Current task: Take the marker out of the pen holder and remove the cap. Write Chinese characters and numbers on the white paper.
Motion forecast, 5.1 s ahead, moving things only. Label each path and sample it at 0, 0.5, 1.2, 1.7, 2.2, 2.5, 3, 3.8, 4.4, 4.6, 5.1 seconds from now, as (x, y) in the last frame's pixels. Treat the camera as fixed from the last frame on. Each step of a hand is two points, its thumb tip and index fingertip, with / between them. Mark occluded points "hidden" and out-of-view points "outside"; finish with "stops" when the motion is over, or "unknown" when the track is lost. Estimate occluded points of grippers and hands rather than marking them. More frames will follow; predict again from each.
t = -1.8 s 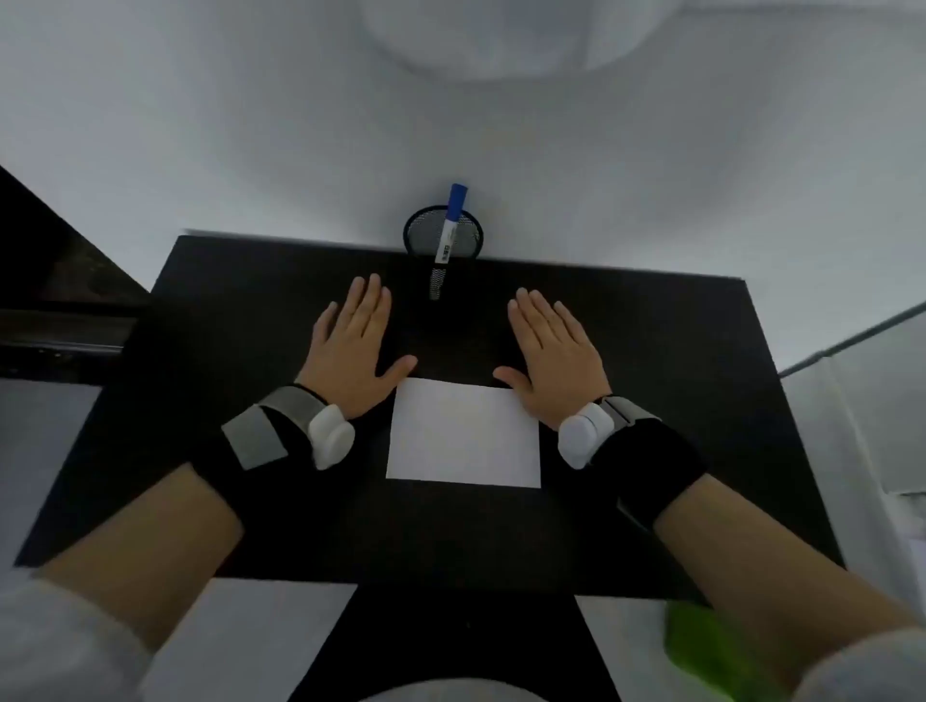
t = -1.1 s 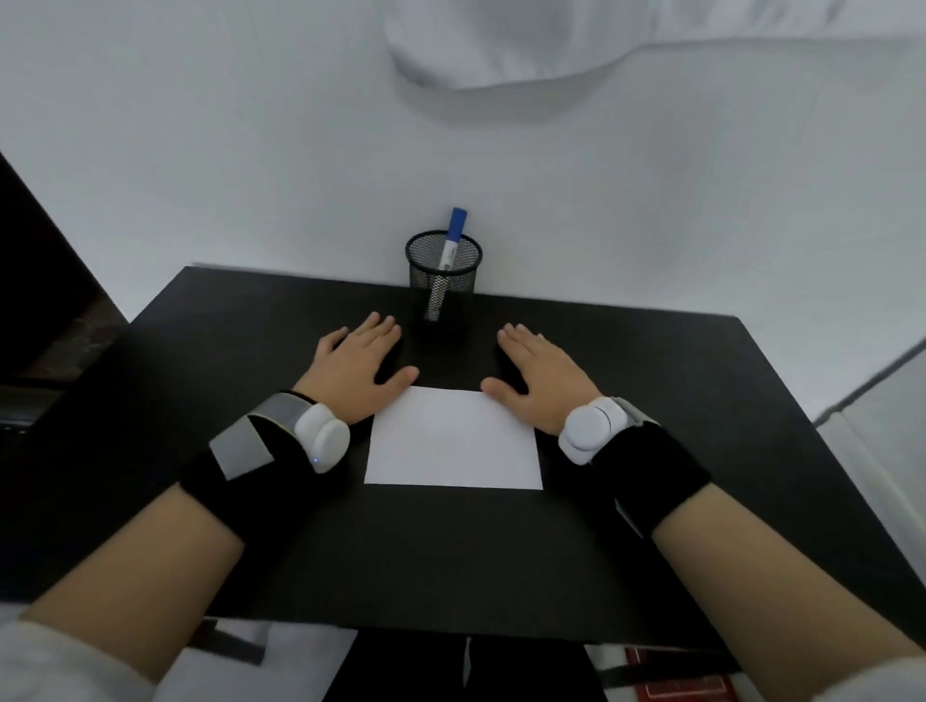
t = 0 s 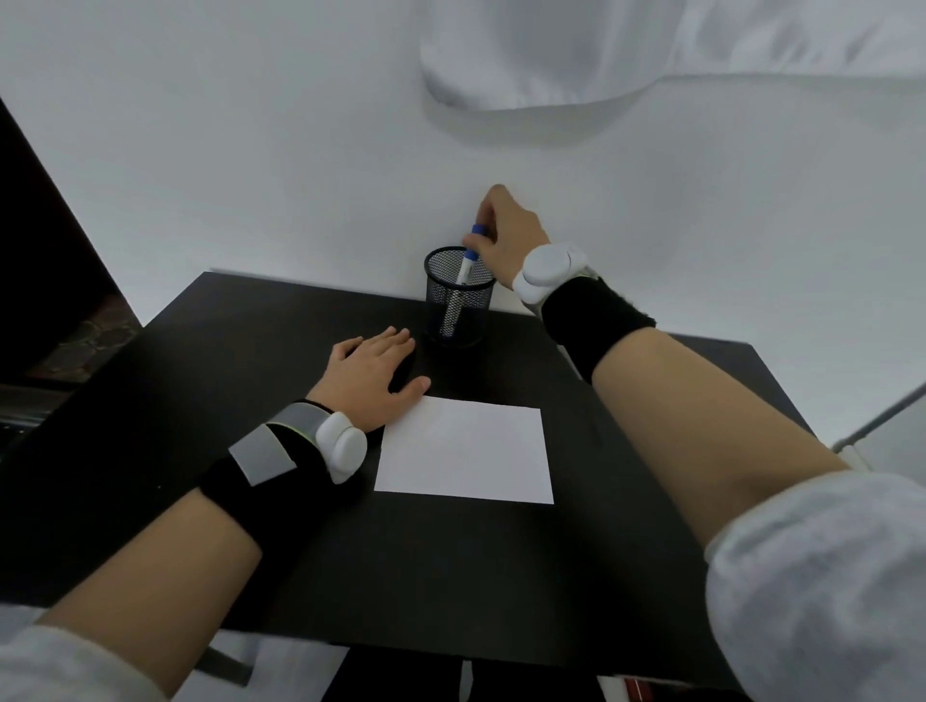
white marker with blue end: (460, 287) (501, 292) (444, 352) (443, 353) (431, 331) (445, 328) (436, 382) (514, 354) (509, 364) stops
blue marker cap: (475, 243) (556, 256) (481, 341) (482, 338) (561, 330) (552, 339) stops
white sheet of paper: (466, 449) (466, 449) (466, 449) (466, 449) (466, 449) (466, 449) (466, 449) (483, 421) (474, 423) stops
left hand: (424, 376)/(416, 336) (421, 357)/(417, 321) (471, 352)/(450, 350) (471, 353)/(449, 354) (444, 343)/(452, 316) (449, 345)/(445, 330) (463, 349)/(467, 346) (450, 391)/(451, 382) (436, 379)/(438, 377) stops
right hand: (473, 240)/(483, 229) (557, 246)/(563, 242) (476, 339)/(474, 341) (475, 336)/(470, 335) (547, 338)/(555, 317) (542, 354)/(569, 313) (478, 362)/(459, 333) (483, 352)/(485, 353) (477, 355)/(491, 374) (470, 358)/(485, 375) (470, 360)/(484, 375)

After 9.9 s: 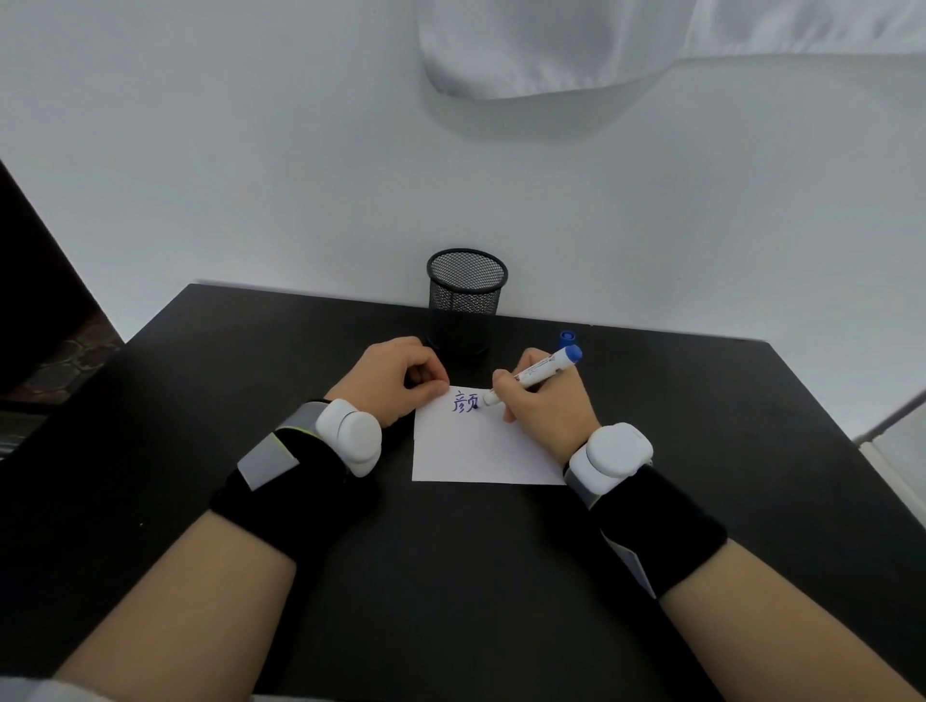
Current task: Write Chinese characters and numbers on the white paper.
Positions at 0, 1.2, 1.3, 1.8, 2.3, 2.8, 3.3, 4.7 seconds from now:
white marker with blue end: (532, 376) (560, 374) (561, 373) (560, 375) (557, 377) (564, 375) (561, 375) (582, 358)
white sheet of paper: (488, 436) (495, 435) (496, 435) (495, 435) (495, 435) (495, 436) (495, 435) (509, 418)
right hand: (496, 372)/(512, 389) (525, 367)/(534, 383) (524, 365)/(534, 382) (526, 370)/(538, 385) (519, 374)/(532, 389) (528, 375)/(543, 388) (522, 373)/(535, 388) (548, 347)/(555, 362)

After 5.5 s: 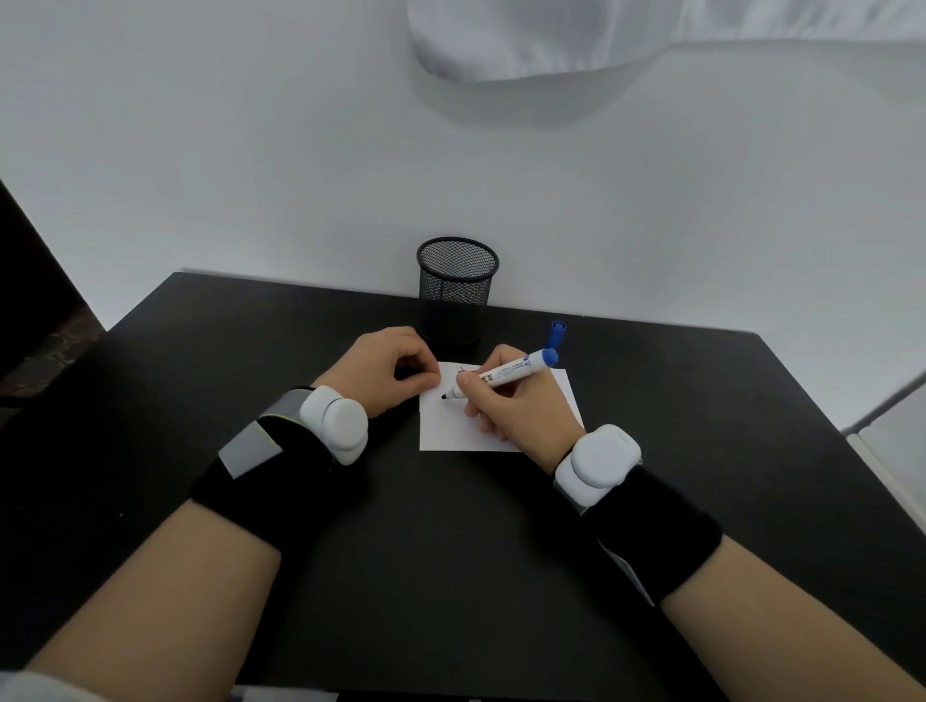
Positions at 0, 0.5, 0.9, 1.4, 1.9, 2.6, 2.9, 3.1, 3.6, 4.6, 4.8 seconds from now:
white marker with blue end: (502, 375) (526, 368) (523, 370) (518, 377) (536, 370) (534, 369) (532, 370) (532, 371) (532, 372) (578, 363) (575, 370)
right hand: (461, 372)/(475, 386) (488, 366)/(501, 382) (484, 368)/(499, 384) (477, 374)/(495, 394) (496, 369)/(508, 385) (494, 365)/(509, 383) (492, 370)/(508, 387) (491, 368)/(506, 386) (491, 376)/(507, 391) (542, 355)/(548, 375) (537, 360)/(544, 381)

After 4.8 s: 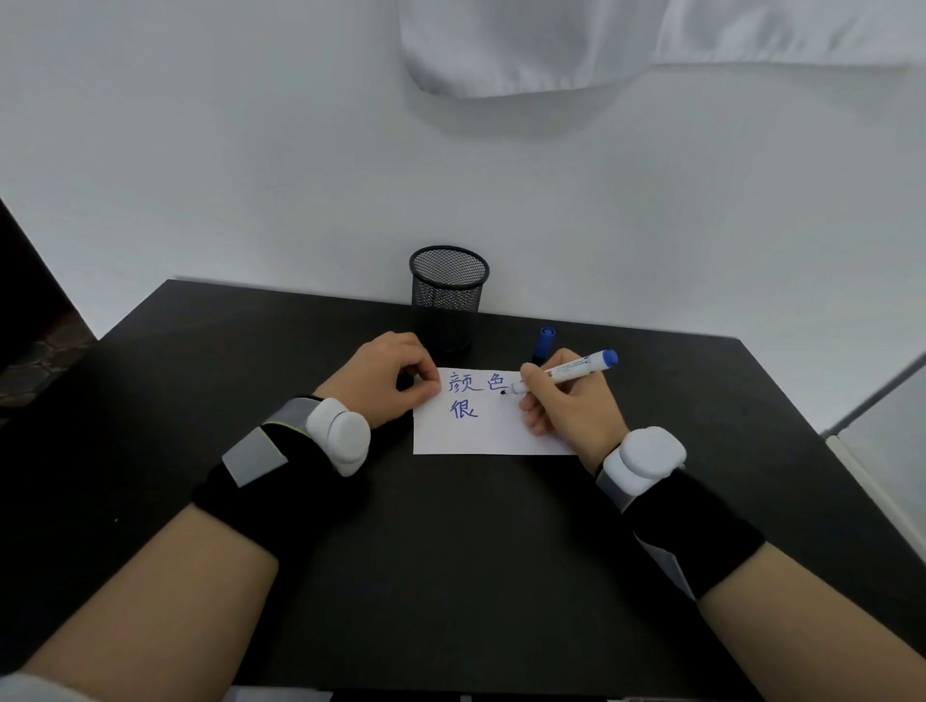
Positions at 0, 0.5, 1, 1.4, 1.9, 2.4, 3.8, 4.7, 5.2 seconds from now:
white marker with blue end: (563, 373) (555, 378) (561, 378) (552, 377) (564, 372) (567, 374) (567, 363) (545, 358) (508, 381)
right hand: (526, 365)/(533, 385) (515, 371)/(529, 389) (522, 378)/(538, 394) (508, 373)/(524, 396) (524, 368)/(536, 388) (530, 377)/(541, 391) (531, 356)/(539, 373) (508, 351)/(510, 359) (463, 379)/(482, 396)

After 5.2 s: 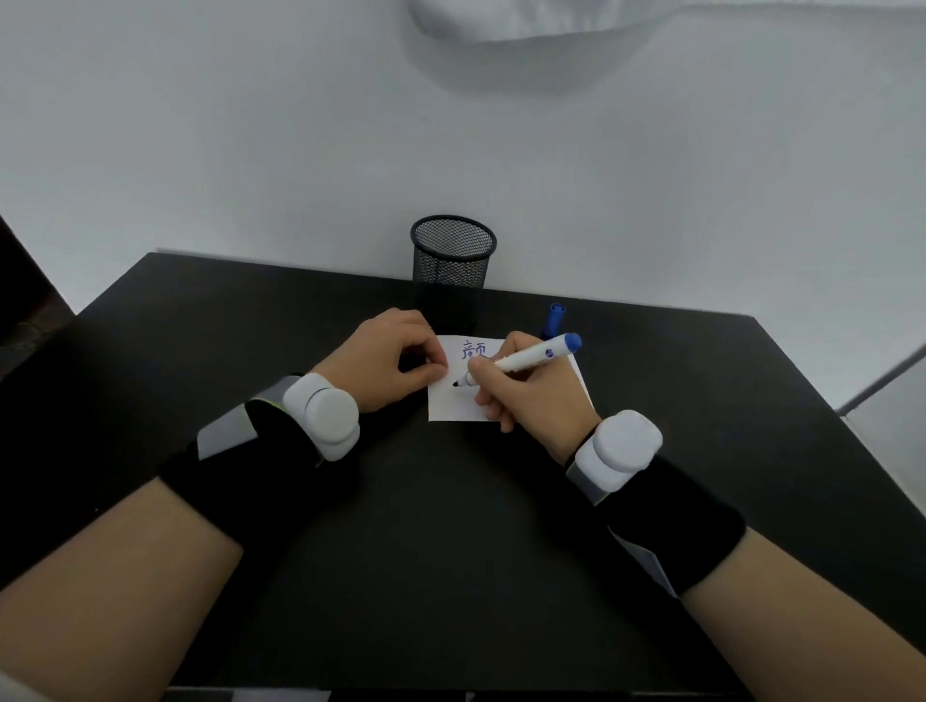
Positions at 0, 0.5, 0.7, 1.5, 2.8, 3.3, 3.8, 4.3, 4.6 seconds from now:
white marker with blue end: (519, 360) (523, 363) (521, 364) (514, 367) (515, 370) (515, 372) (538, 364) stops
right hand: (471, 359)/(491, 376) (473, 360)/(491, 376) (472, 361)/(488, 378) (464, 365)/(482, 379) (463, 368)/(480, 384) (461, 375)/(481, 391) (489, 368)/(509, 383) (481, 367)/(500, 384) (481, 370)/(503, 384)

